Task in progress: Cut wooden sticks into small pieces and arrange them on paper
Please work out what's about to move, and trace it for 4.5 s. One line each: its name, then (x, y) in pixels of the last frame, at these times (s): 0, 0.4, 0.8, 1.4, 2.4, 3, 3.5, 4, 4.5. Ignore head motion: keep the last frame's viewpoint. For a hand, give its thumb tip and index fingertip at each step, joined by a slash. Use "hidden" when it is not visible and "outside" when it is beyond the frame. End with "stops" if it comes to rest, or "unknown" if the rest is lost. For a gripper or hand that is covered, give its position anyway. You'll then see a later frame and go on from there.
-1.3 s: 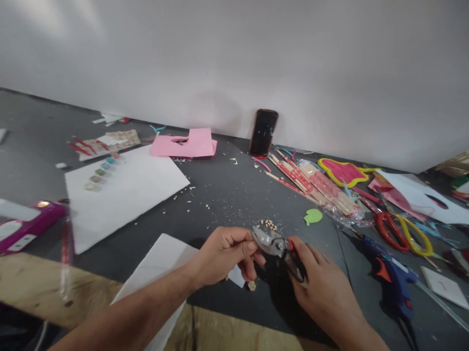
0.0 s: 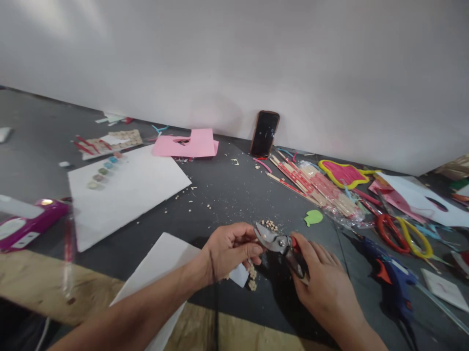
left hand: (269, 248)/(265, 247) (268, 248)/(262, 257) (266, 250)/(258, 263) (261, 244)/(262, 255) (267, 247)/(264, 249) (262, 248)/(261, 256) (260, 246)/(263, 250) (263, 247)/(259, 261) (265, 246)/(264, 255)

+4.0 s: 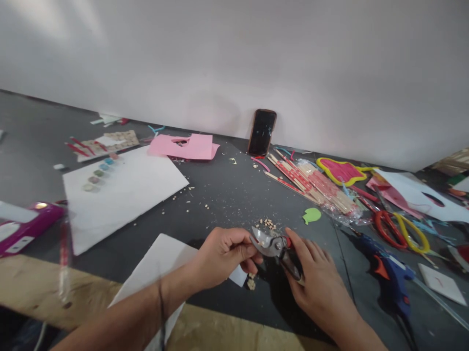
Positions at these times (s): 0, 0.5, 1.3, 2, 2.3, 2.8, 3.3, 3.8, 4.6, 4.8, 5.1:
left hand: (261, 246)/(257, 260) (263, 246)/(262, 254) (260, 249)/(259, 263) (259, 244)/(259, 247) (256, 244)/(257, 253) (255, 240)/(256, 253) (257, 243)/(259, 254) (257, 243)/(260, 256) (257, 242)/(264, 252) (258, 242)/(264, 253) (257, 245)/(259, 260)
right hand: (290, 263)/(285, 230) (293, 265)/(286, 239) (292, 265)/(285, 229) (294, 260)/(291, 230) (292, 261)/(290, 226) (288, 258)/(292, 236) (293, 266)/(281, 247) (289, 264)/(280, 249) (290, 263)/(281, 248) (288, 262)/(282, 249) (284, 260)/(290, 232)

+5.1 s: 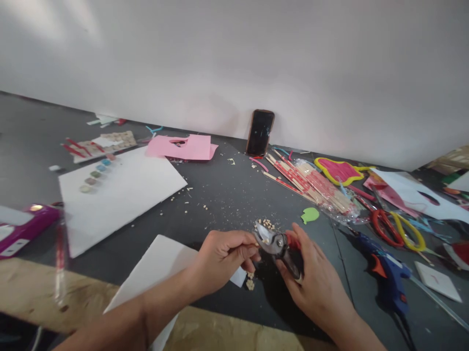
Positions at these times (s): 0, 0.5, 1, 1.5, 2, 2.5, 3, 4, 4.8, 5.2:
pruning shears with red and cream handles: (282, 249) (281, 255) (289, 237) (300, 234) (303, 239) (303, 239) (303, 239) (304, 231) (299, 228) (282, 239)
short wooden stick: (256, 246) (255, 239) (254, 233) (245, 219) (241, 214) (242, 213) (241, 215) (243, 222) (246, 221) (245, 218)
left hand: (255, 245)/(258, 260) (258, 246)/(259, 259) (255, 234)/(256, 243) (247, 221)/(249, 226) (243, 215)/(246, 223) (243, 211)/(244, 225) (243, 211)/(244, 225) (245, 223)/(247, 228) (248, 222)/(251, 225) (245, 219)/(249, 224)
right hand: (283, 259)/(288, 231) (291, 266)/(286, 245) (284, 251)/(295, 226) (302, 246)/(304, 227) (322, 166)/(324, 162) (309, 163)/(313, 159) (291, 181)/(290, 183) (310, 245)/(310, 246) (298, 250)/(290, 235) (298, 261)/(284, 247)

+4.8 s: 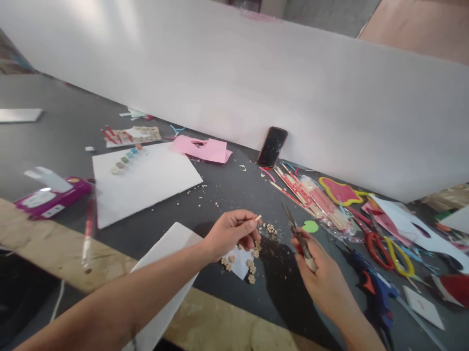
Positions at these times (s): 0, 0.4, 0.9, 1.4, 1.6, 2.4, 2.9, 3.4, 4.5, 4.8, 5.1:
pruning shears with red and cream handles: (299, 237) (282, 246) (280, 248) (280, 247) (280, 249) (282, 251) (281, 254) (281, 250) (279, 252) stops
short wooden stick: (257, 219) (256, 217) (259, 223) (258, 227) (260, 231) (261, 233) (262, 236) (260, 235) (260, 238) stops
left hand: (260, 220)/(261, 225) (257, 217)/(259, 223) (261, 222)/(260, 230) (262, 228)/(259, 239) (262, 230)/(259, 244) (266, 235)/(264, 241) (266, 237)/(264, 251) (265, 238)/(265, 241) (265, 242)/(264, 247) (264, 241)/(264, 250) (270, 243)/(264, 253)
right hand: (299, 253)/(293, 240) (296, 265)/(285, 251) (298, 267)/(285, 252) (298, 267)/(287, 252) (291, 262)/(293, 235) (297, 266)/(290, 241) (298, 269)/(289, 238) (297, 266)/(290, 242) (298, 270)/(287, 242) (295, 268)/(287, 236) (294, 267)/(287, 235)

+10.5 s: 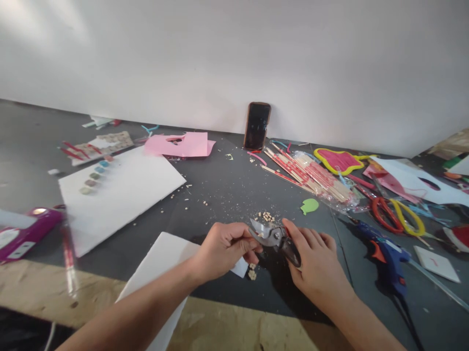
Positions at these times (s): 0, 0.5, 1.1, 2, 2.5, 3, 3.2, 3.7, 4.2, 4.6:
pruning shears with red and cream handles: (280, 239) (281, 236) (280, 239) (281, 236) (279, 237) (281, 236) (280, 236) (280, 240) (284, 227) (284, 228)
short wooden stick: (253, 239) (255, 234) (253, 236) (254, 233) (252, 236) (254, 233) (252, 234) (254, 238) (252, 225) (246, 217)
left hand: (256, 240)/(258, 250) (259, 239)/(259, 241) (254, 236)/(259, 248) (258, 237)/(260, 243) (258, 238)/(259, 249) (258, 238)/(261, 242) (255, 235)/(260, 244) (258, 240)/(260, 253) (255, 226)/(256, 234) (250, 217)/(251, 224)
right hand: (295, 253)/(283, 221) (298, 252)/(284, 225) (299, 254)/(283, 220) (299, 255)/(283, 224) (297, 252)/(282, 220) (298, 255)/(283, 224) (296, 252)/(283, 219) (297, 256)/(282, 229) (287, 240)/(288, 218) (285, 240)/(290, 216)

